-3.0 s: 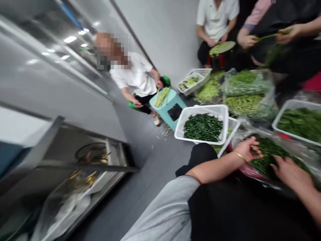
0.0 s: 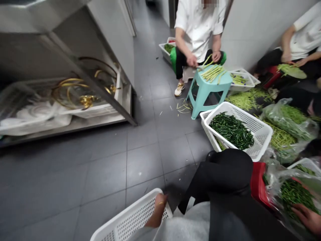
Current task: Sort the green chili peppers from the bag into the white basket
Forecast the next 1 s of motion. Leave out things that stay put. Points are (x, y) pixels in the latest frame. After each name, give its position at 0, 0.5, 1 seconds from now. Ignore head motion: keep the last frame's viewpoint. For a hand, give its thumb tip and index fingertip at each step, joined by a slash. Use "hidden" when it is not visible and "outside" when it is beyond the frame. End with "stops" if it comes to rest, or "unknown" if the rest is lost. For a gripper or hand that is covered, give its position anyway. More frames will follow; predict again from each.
small white perforated basket: hidden (171, 138) (187, 119)

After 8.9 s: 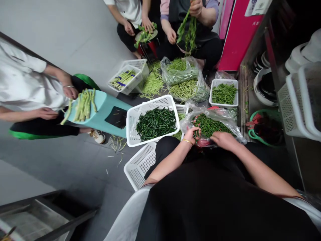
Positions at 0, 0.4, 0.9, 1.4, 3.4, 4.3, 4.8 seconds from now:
clear plastic bag of green chilies: (212, 126) (212, 126) (212, 126) (212, 126) (210, 120) (204, 121) (204, 121)
handful of green chili peppers: (198, 133) (197, 133) (204, 136) (206, 140) hidden (203, 133) (195, 125)
right hand: (211, 140)/(212, 141) (214, 132)/(215, 134) (203, 129)/(205, 132) (211, 137)/(212, 140) unknown

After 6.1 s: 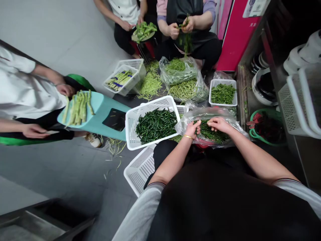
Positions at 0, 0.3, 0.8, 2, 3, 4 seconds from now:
handful of green chili peppers: (197, 125) (195, 128) (197, 130) (197, 127) (201, 130) (195, 126)
right hand: (206, 126)/(206, 127) (211, 126)/(211, 125) (208, 128)/(210, 127) (209, 127)/(210, 127) (205, 131)/(209, 136) (205, 133)/(207, 132)

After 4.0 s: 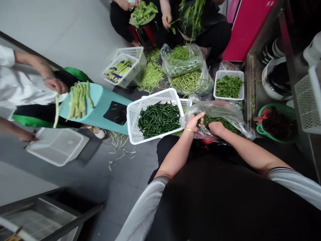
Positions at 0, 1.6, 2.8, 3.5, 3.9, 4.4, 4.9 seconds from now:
handful of green chili peppers: (200, 122) (202, 125) (202, 122) (208, 124) (205, 123) (195, 118) (201, 121)
left hand: (206, 112)/(203, 116) (211, 115)/(208, 119) (207, 115)/(202, 119) (213, 119)/(207, 122) (210, 114)/(206, 117) (200, 108)/(199, 113) (209, 114)/(205, 116)
right hand: (210, 129)/(212, 128) (207, 128)/(209, 131) (221, 128)/(218, 129) (215, 125)/(215, 126) (211, 124)/(215, 128) (213, 127)/(212, 124) (220, 125)/(222, 126)

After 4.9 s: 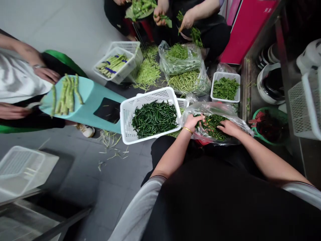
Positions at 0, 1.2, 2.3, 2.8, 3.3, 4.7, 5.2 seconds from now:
handful of green chili peppers: (199, 123) (200, 123) (204, 134) (149, 116) hidden hidden hidden
left hand: (207, 116)/(203, 117) (208, 120)/(204, 121) (207, 138)/(206, 136) (158, 114)/(154, 111) (209, 140)/(205, 137) unknown
right hand: (217, 127)/(218, 128) (214, 129)/(214, 128) (216, 126)/(214, 121) (206, 131)/(205, 126) (215, 121)/(214, 122) (203, 127)/(207, 127) (205, 129)/(209, 134)

